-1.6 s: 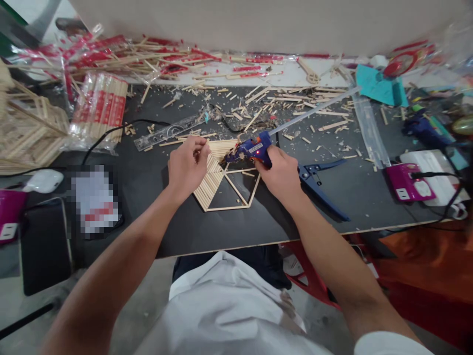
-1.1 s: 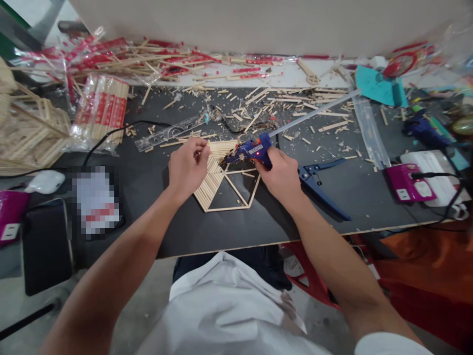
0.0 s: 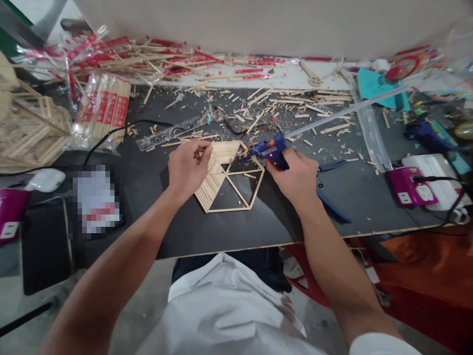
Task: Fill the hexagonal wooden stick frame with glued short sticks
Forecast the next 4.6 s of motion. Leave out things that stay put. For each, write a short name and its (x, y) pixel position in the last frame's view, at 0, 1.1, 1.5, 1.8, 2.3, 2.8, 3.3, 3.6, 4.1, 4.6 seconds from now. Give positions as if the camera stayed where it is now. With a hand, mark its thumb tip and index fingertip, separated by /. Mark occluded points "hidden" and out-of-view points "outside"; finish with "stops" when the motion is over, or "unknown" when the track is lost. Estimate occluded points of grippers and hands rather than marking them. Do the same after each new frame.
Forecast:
blue hot glue gun: (269, 149) (275, 147) (291, 139) (300, 136) stops
short wooden stick: hidden (203, 151) (210, 153) (212, 157) (225, 157) (223, 160) (226, 159) (225, 160) stops
left hand: (209, 149)/(210, 147) (209, 149)/(213, 147) (215, 153)/(217, 154) (216, 157)/(218, 158) (217, 158)/(218, 161) (215, 158)/(218, 155) (223, 158)/(222, 162) (186, 130)/(190, 134) (198, 144)/(202, 136) (213, 159)/(220, 159)
right hand: (269, 160)/(271, 153) (272, 158)/(276, 154) (280, 150)/(293, 153) (294, 142)/(313, 135) (227, 160)/(225, 159) (230, 161)/(229, 165) (231, 156)/(232, 159) (232, 158)/(234, 161) (226, 163)/(226, 167) (228, 163)/(225, 166)

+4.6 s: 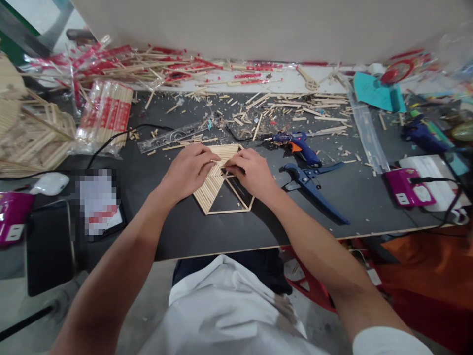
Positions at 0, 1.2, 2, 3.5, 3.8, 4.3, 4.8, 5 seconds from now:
left hand: (212, 162)/(219, 162) (217, 169)/(225, 170) (217, 170)/(225, 169) (214, 159)/(218, 161) stops
right hand: (227, 167)/(224, 169) (234, 165)/(228, 165) (229, 165)/(227, 168) (254, 148)/(240, 148) (254, 150)/(242, 154) (254, 150)/(242, 150) (252, 149)/(244, 148) (251, 148)/(242, 144)

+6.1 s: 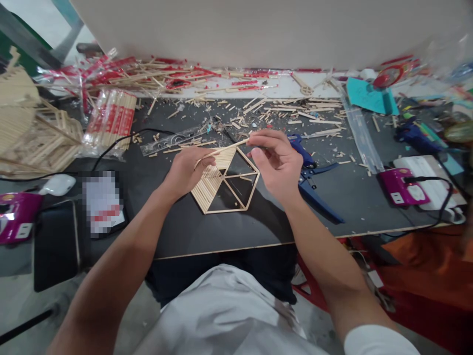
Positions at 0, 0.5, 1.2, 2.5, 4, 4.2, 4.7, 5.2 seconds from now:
blue hot glue gun: (297, 144) (297, 144) (297, 144) (297, 144) hidden (289, 143) (295, 138) (290, 125)
long wooden stick: (225, 148) (227, 156) (234, 165) (234, 162) (217, 156) (216, 139) (257, 185) (249, 215)
left hand: (213, 157)/(217, 160) (213, 160)/(215, 160) (213, 162)/(215, 164) (217, 164)/(218, 164) (211, 159)/(213, 159) (206, 152)/(208, 156) (232, 181)/(230, 184) (236, 210)/(230, 203)
right hand: (255, 151)/(247, 144) (244, 154)/(244, 155) (248, 163)/(246, 167) (247, 158)/(246, 164) unknown

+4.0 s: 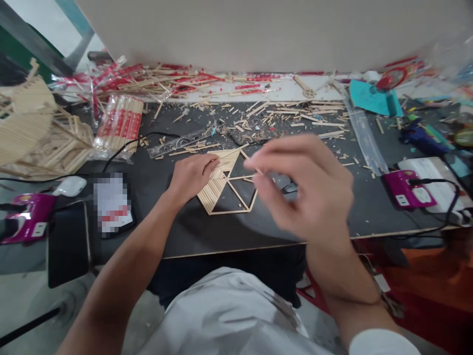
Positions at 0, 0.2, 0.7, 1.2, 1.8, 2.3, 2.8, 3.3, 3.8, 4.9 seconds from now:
blue hot glue gun: hidden (292, 145) (297, 140) (294, 127) (256, 143) (252, 145) (251, 146) (250, 146) (259, 144) (262, 146)
long wooden stick: (221, 158) (220, 142) (260, 187) (252, 216) (214, 148) (207, 139) (215, 140) (211, 133) stops
left hand: (215, 161)/(217, 160) (210, 154)/(212, 158) (236, 183)/(234, 185) (240, 211)/(234, 203) (216, 154)/(211, 161) (208, 145)/(204, 153) (202, 142)/(201, 157) (199, 143)/(198, 154) (199, 144)/(198, 152) (198, 147)/(199, 152)

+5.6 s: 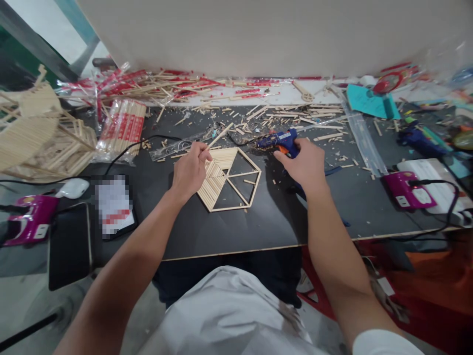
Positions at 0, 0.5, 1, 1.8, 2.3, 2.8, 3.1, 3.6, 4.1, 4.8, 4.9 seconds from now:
long wooden stick: (219, 137) (242, 158) (238, 166) (236, 168) (237, 169) (236, 168) (237, 168) (236, 168) (234, 169) stops
left hand: (205, 151)/(208, 152) (220, 163)/(218, 166) (218, 166)/(218, 164) (216, 168)/(219, 170) stops
right hand: (275, 153)/(285, 146) (251, 157)/(248, 148) (246, 163)/(241, 166) (244, 167)/(239, 167) (242, 169)/(238, 170) (241, 169)/(238, 169) (241, 169)/(237, 170) (240, 167)/(238, 170) (236, 168)/(233, 171) stops

